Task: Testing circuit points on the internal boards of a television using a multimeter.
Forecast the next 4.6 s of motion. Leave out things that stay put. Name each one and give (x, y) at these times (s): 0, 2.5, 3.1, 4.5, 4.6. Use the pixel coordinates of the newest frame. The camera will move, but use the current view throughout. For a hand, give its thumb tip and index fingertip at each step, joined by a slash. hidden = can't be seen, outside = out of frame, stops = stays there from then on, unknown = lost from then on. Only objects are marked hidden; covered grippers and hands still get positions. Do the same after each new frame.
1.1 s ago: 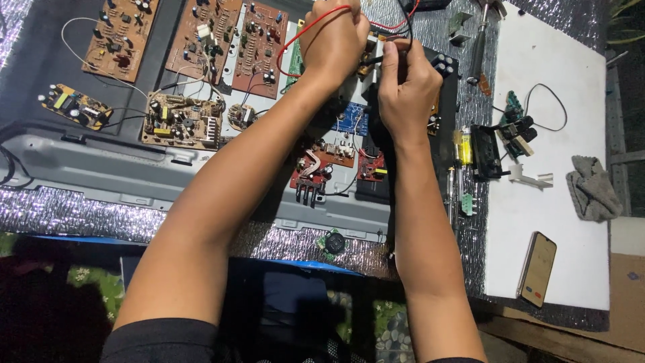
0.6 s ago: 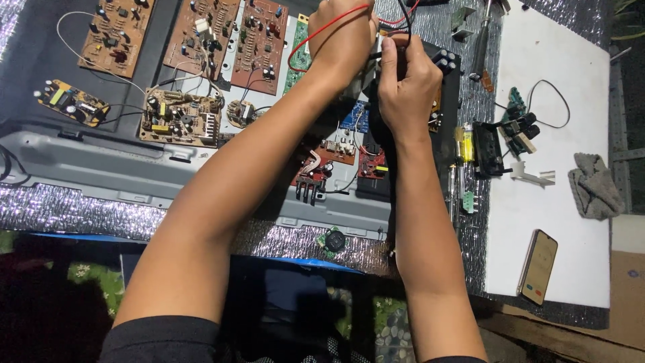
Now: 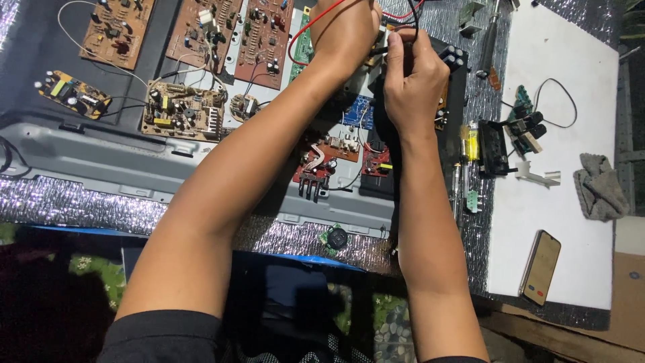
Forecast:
red multimeter probe with lead: (338, 3) hidden (317, 48) (360, 38) (381, 17)
black multimeter probe with lead: (382, 50) (387, 46) (397, 44) (509, 66) (509, 53)
right hand: (394, 37)/(394, 39) (406, 31)/(401, 34) (422, 28)/(413, 31) (536, 53)/(528, 54) (537, 42)/(529, 43)

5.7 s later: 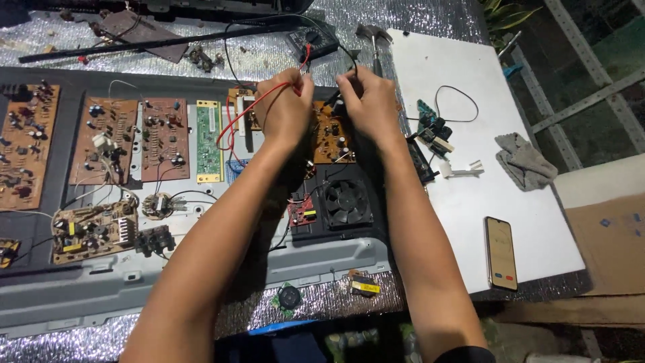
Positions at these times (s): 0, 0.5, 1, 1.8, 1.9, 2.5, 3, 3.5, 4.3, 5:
red multimeter probe with lead: (293, 88) (297, 88) (301, 94) (307, 98) (307, 98) (308, 98) (309, 97) (302, 93) (301, 97) (316, 96)
black multimeter probe with lead: (335, 95) (332, 100) (331, 102) (330, 105) (330, 104) (330, 105) (331, 105) (330, 107) (329, 108) (340, 102)
left hand: (304, 76)/(303, 95) (310, 80)/(306, 93) (320, 92)/(310, 107) (317, 95)/(310, 105) (316, 95)/(310, 105) (313, 95)/(310, 102) (313, 95)/(310, 101) (306, 94)/(304, 101) (305, 97)/(303, 108) (317, 94)/(315, 100)
right hand: (342, 77)/(344, 83) (339, 82)/(341, 85) (336, 84)/(337, 91) (336, 87)/(337, 95) (336, 87)/(338, 96) (335, 88)/(338, 94) (335, 88)/(338, 94) (336, 93)/(338, 95) (335, 91)/(335, 98) (345, 90)/(347, 94)

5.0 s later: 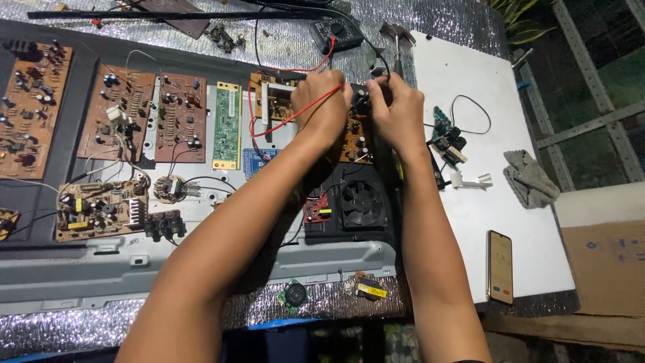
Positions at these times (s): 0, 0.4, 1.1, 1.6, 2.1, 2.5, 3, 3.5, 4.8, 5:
red multimeter probe with lead: (339, 87) (343, 87) (346, 90) (345, 88) (345, 87) (337, 84) (319, 95) (326, 96) stops
black multimeter probe with lead: (366, 96) (365, 95) (385, 85) (384, 85) (385, 85) (381, 100) (362, 104) (351, 107) stops
left hand: (341, 85)/(338, 90) (344, 86)/(341, 93) (350, 88)/(345, 93) (346, 86)/(344, 94) (348, 87)/(346, 93) (342, 79)/(339, 86) (326, 91)/(320, 97) (327, 95)/(325, 99) (334, 94)/(329, 102) (333, 96)/(325, 101)
right hand: (373, 84)/(373, 88) (371, 80)/(370, 87) (382, 87)/(382, 94) (380, 87)/(381, 94) (382, 86)/(381, 94) (395, 85)/(393, 91) (375, 92)/(373, 96) (361, 90)/(360, 99) (360, 93)/(359, 102) (360, 96)/(362, 102)

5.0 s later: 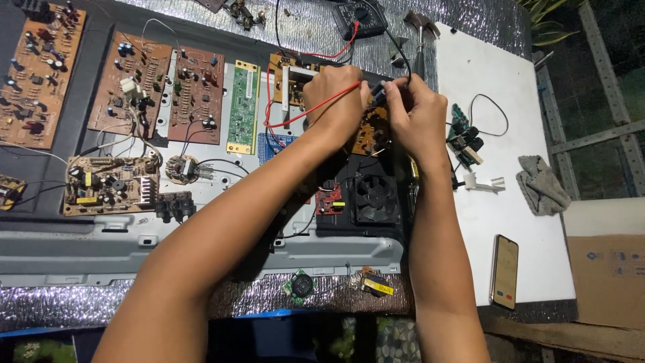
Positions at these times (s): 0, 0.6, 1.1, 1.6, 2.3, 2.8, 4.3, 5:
red multimeter probe with lead: (357, 85) (350, 87) (350, 89) (350, 90) (351, 83) (358, 88) (345, 103) (352, 110)
black multimeter probe with lead: (379, 99) (376, 104) (377, 104) (376, 105) (386, 102) (404, 104) (383, 114) (380, 116)
left hand: (361, 85)/(352, 89) (355, 87)/(347, 95) (356, 90)/(347, 96) (356, 90)/(346, 97) (358, 85)/(352, 91) (370, 83)/(361, 100) (360, 88)/(349, 103) (360, 97)/(351, 105)
right hand: (391, 86)/(391, 93) (388, 89)/(387, 96) (386, 89)/(387, 96) (388, 90)/(386, 97) (400, 86)/(398, 91) (419, 87)/(415, 93) (395, 100)/(396, 104) (391, 101)/(392, 105)

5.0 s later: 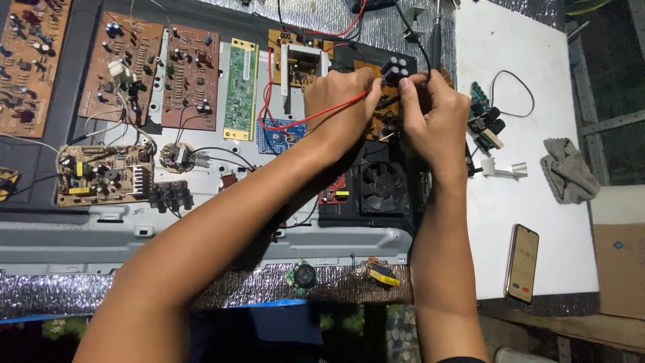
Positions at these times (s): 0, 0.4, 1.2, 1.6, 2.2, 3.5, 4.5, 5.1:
red multimeter probe with lead: (364, 94) (363, 93) (356, 87) (356, 94) (354, 94) (355, 97) (349, 100) (347, 100)
left hand: (374, 79)/(364, 88) (374, 79)/(362, 88) (370, 77)/(361, 87) (371, 84)/(359, 95) (367, 83)/(356, 103) (370, 87)/(356, 102) (362, 90)/(353, 107) (361, 91)/(352, 105)

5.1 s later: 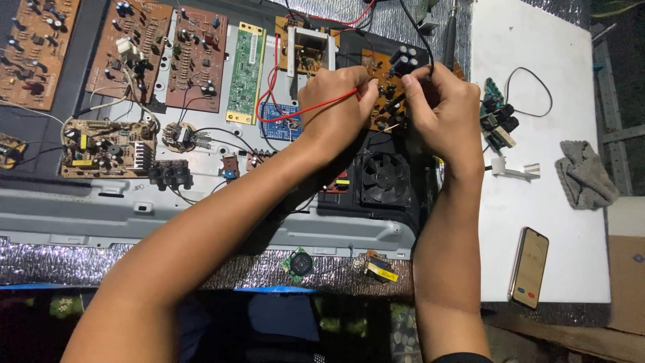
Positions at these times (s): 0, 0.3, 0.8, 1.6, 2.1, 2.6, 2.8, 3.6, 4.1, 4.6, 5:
red multimeter probe with lead: (356, 91) (356, 92) (355, 91) (361, 91) (370, 88) (373, 88) (370, 87) (384, 78) stops
black multimeter probe with lead: (397, 99) (395, 101) (396, 100) (404, 99) (404, 100) (406, 98) (407, 97) (412, 89) stops
left hand: (370, 82)/(361, 96) (371, 82)/(360, 99) (370, 82)/(358, 98) (377, 81)/(364, 101) (386, 84)/(377, 95) (386, 81)/(380, 90) (384, 80)/(374, 92) (396, 66)/(381, 76) (400, 70)/(386, 76) (394, 65)/(380, 75) (397, 66)/(384, 73)
right hand: (408, 80)/(409, 87) (406, 81)/(406, 89) (408, 80)/(408, 87) (420, 79)/(420, 86) (417, 79)/(420, 86) (417, 77)/(419, 84) (420, 77)/(422, 84) (427, 71)/(431, 76) stops

